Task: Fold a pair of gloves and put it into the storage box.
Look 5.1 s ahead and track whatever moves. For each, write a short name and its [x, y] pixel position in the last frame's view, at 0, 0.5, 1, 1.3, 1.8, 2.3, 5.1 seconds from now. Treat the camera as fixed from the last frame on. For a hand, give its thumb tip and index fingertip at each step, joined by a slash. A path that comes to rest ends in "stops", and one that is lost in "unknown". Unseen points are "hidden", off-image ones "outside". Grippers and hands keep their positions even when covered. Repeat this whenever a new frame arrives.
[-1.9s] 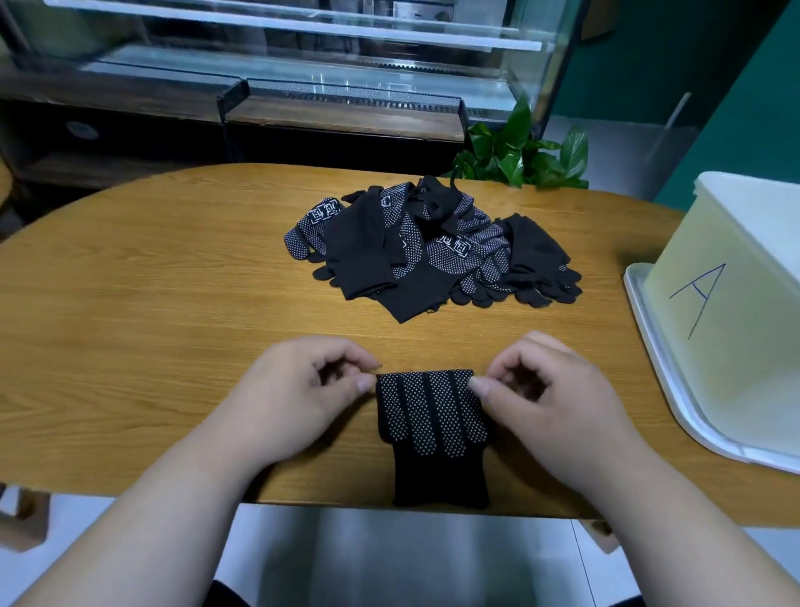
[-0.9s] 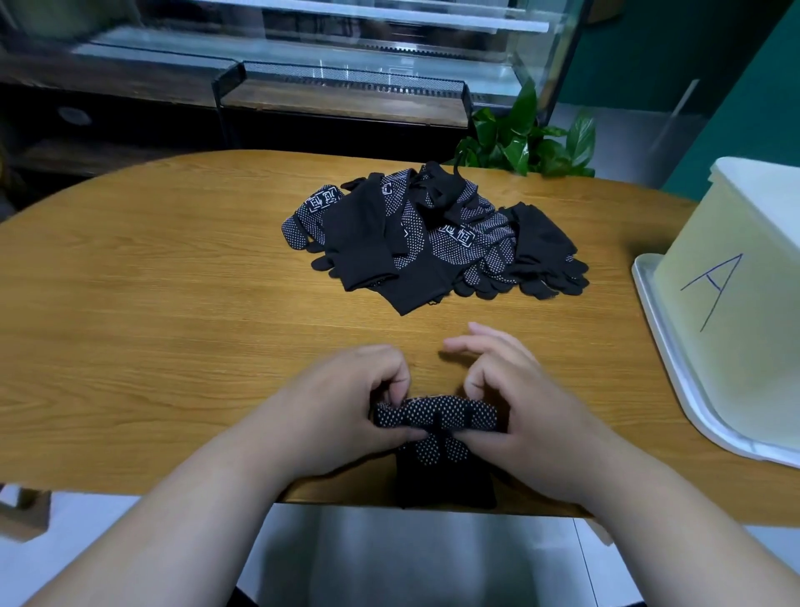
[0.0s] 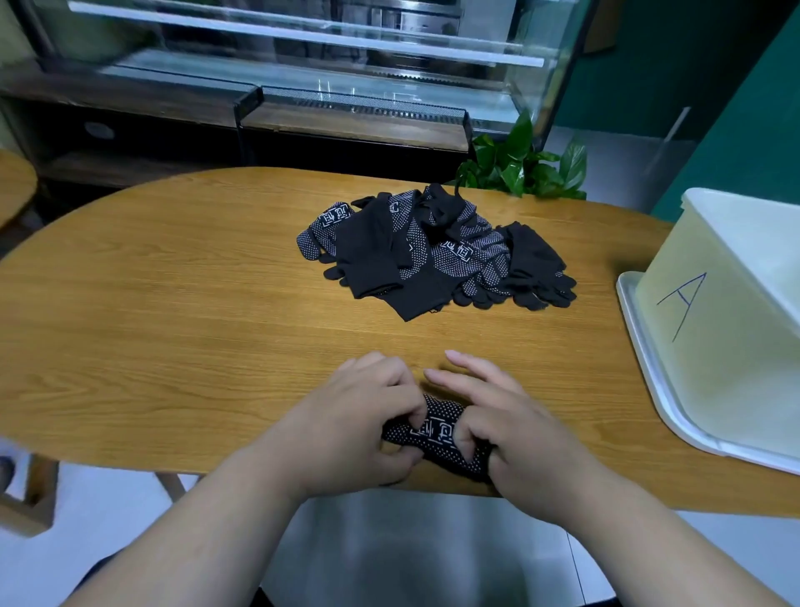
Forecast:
folded pair of black dotted gloves: [438, 434] [441, 389] [470, 427] [456, 432] [460, 436] [475, 428] [736, 290]
left hand: [416, 452]/[415, 426] [415, 415]/[406, 399] [444, 414]/[470, 384] [441, 405]/[430, 391] [446, 417]/[421, 417] [453, 407]/[433, 404] [698, 261]/[706, 263]
right hand: [499, 436]/[466, 449] [481, 415]/[461, 399] [477, 399]/[440, 381] [461, 408]/[424, 399] [491, 398]/[477, 402] [497, 404]/[494, 399] [747, 291]/[722, 297]

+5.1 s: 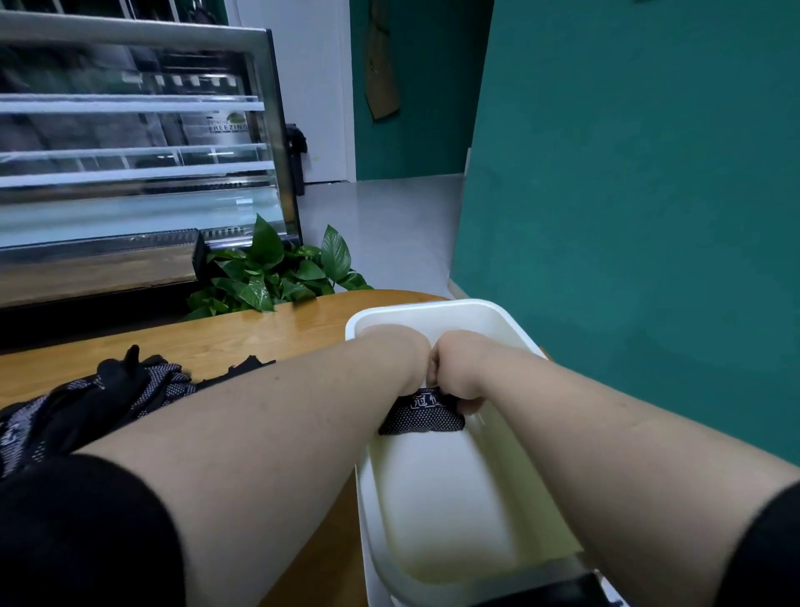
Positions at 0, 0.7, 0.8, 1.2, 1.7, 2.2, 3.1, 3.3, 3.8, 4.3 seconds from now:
black glove with dotted palm: [75, 411] [75, 411] [75, 411] [75, 411] [75, 411] [75, 411] [159, 457] [148, 460] [44, 587] outside
left hand: [399, 377]/[401, 381] [391, 386]/[389, 389] [386, 385]/[390, 381] [326, 361]/[348, 363] outside outside outside outside outside outside
right hand: [457, 384]/[445, 392] [457, 332]/[444, 346] [460, 314]/[446, 322] [355, 315]/[373, 302] outside outside outside outside outside outside

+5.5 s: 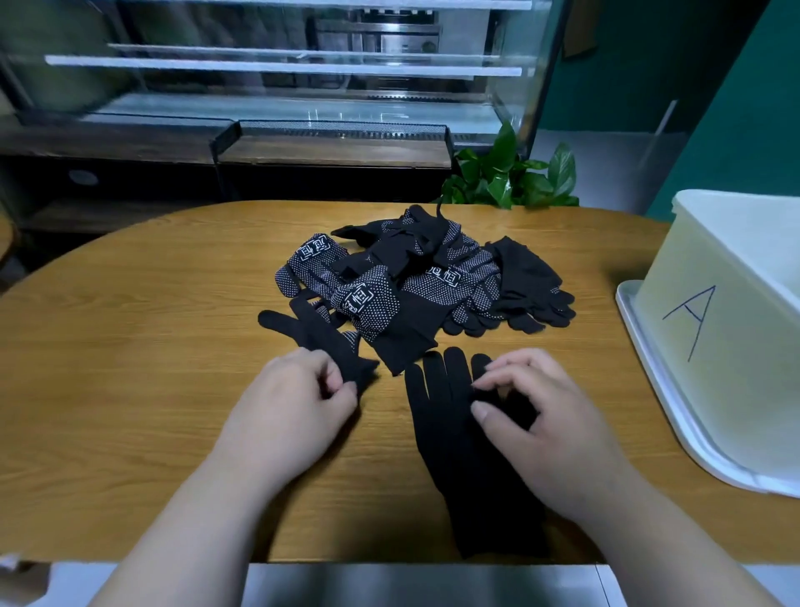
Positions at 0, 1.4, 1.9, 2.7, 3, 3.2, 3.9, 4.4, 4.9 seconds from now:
black glove with dotted palm: [469, 451] [469, 451] [469, 451] [469, 451] [469, 451] [469, 451] [480, 498] [486, 475] [473, 434]
black glove with dotted palm: [328, 344] [474, 349] [459, 335] [477, 441] [476, 453] [476, 461] [473, 461] [492, 450] [470, 424]
left hand: [352, 377]/[328, 394] [399, 315]/[406, 318] [389, 338]/[381, 300] [455, 501]/[481, 465] [456, 495]/[467, 445] [449, 490]/[466, 476] [455, 496]/[467, 474] [480, 463]/[486, 439] [440, 451]/[441, 455]
right hand: [473, 408]/[473, 392] [494, 295]/[494, 310] [480, 337]/[474, 337] [552, 508]/[538, 499] [533, 540]/[524, 532] [519, 569]/[512, 560] [478, 582]/[482, 529] [521, 320]/[501, 325] [544, 311]/[532, 324]

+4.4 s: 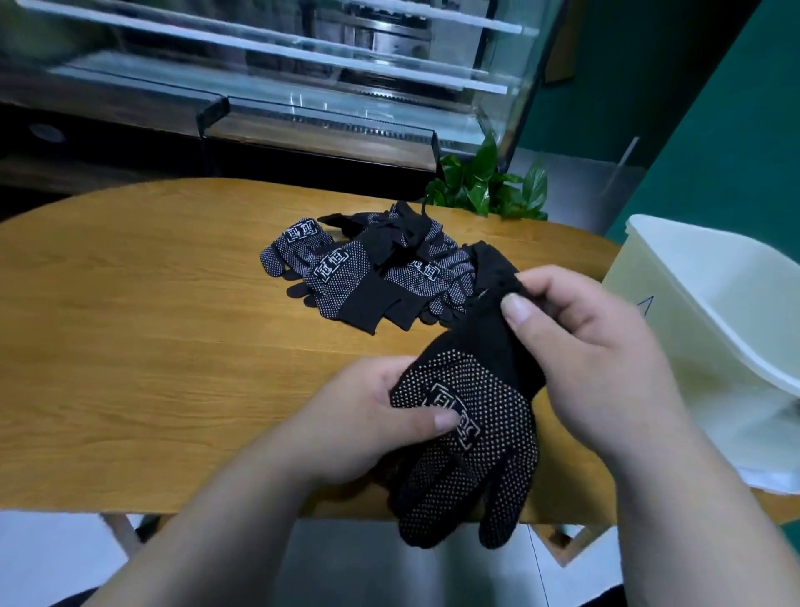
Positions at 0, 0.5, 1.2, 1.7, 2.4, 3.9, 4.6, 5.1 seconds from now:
black glove with dotted palm: [468, 413] [446, 400] [470, 386] [458, 376] [507, 501] [429, 434] [396, 400] [431, 422]
black glove with dotted palm: [465, 411] [442, 397] [467, 382] [453, 374] [501, 500] [425, 430] [394, 397] [428, 416]
left hand: [452, 425]/[459, 405] [415, 419]/[417, 421] [436, 426]/[450, 412] [421, 433]/[422, 415] [475, 346]/[489, 334] [391, 291]/[388, 301] [383, 505]/[381, 491] [433, 403]/[426, 366]
right hand: [499, 300]/[482, 304] [514, 303]/[504, 313] [529, 290]/[507, 296] [515, 286]/[496, 292] [473, 410]/[493, 283] [451, 294]/[480, 305] [448, 481]/[432, 474] [463, 385]/[463, 386]

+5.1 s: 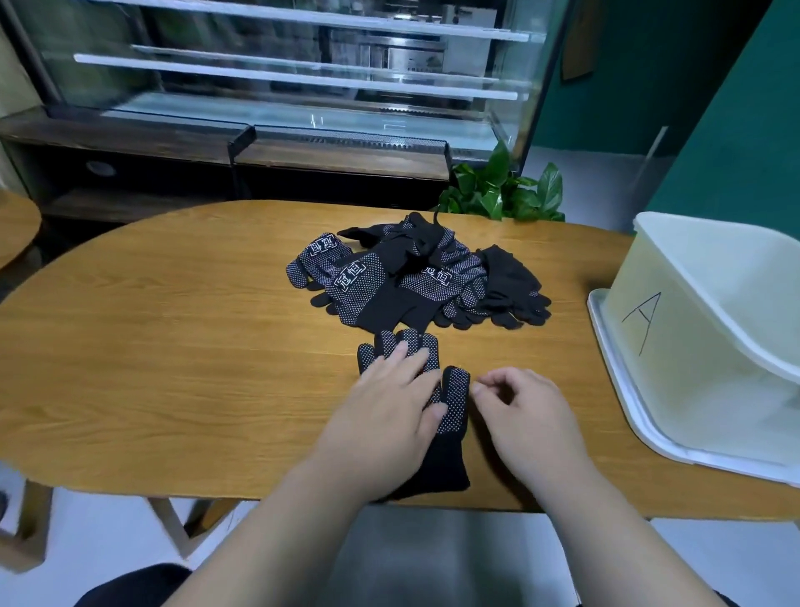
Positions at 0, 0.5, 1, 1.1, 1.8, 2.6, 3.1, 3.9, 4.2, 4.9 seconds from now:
black glove with dotted palm: [444, 419] [444, 419] [444, 419] [444, 419] [439, 409] [413, 411] stops
black glove with dotted palm: [440, 413] [440, 413] [440, 413] [440, 413] [434, 404] [409, 405] [406, 407] [413, 411] stops
left hand: [445, 399]/[439, 366] [451, 433]/[419, 383] [445, 398]/[422, 363] [440, 396]/[414, 360] [446, 416]/[436, 348] [431, 417]/[389, 331] [357, 362]/[382, 337] [366, 338]/[365, 338] [372, 331]/[366, 338] [388, 341]/[373, 336]
right hand: [474, 383]/[474, 384] [451, 370]/[467, 372] [455, 363]/[463, 364] [455, 363]/[460, 367] [449, 369]/[459, 346] [428, 410]/[406, 384] [432, 395]/[407, 365] [437, 335]/[439, 334] [421, 340]/[435, 346] [398, 334]/[415, 335]

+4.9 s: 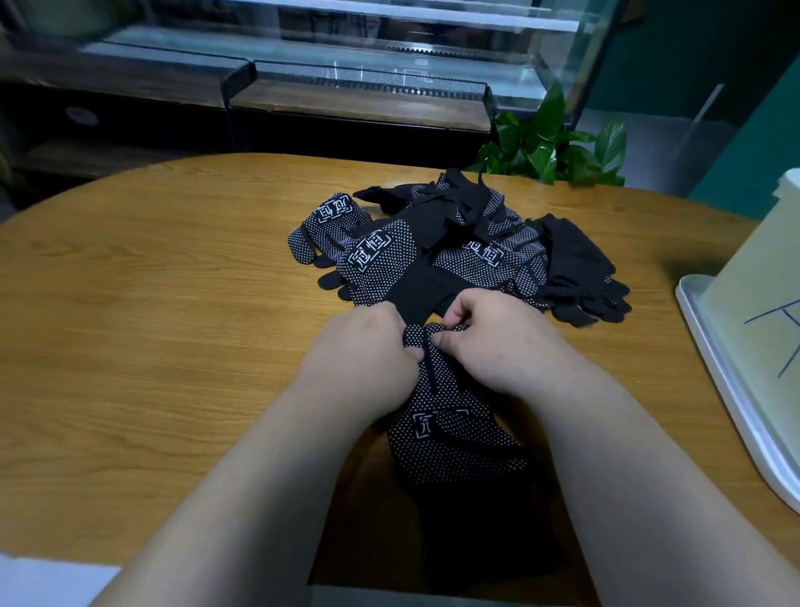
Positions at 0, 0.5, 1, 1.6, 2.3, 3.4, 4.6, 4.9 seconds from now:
black glove with dotted palm: [454, 444] [455, 442] [456, 443] [472, 475] [474, 494] [469, 486] [472, 503] [474, 511]
black glove with dotted palm: [451, 441] [453, 439] [454, 439] [472, 472] [474, 495] [469, 486] [473, 504] [474, 511]
left hand: [419, 340]/[399, 331] [425, 339]/[414, 323] [429, 351]/[421, 333] [447, 416]/[449, 419] [453, 532]/[466, 500] [466, 474]/[447, 394] [459, 503]/[434, 456] [435, 536]/[445, 485]
right hand: [432, 330]/[455, 331] [427, 329]/[446, 327] [439, 332]/[456, 329] [499, 425]/[506, 423] [495, 520]/[489, 502] [509, 452]/[498, 391] [494, 500]/[514, 477] [523, 521]/[508, 509]

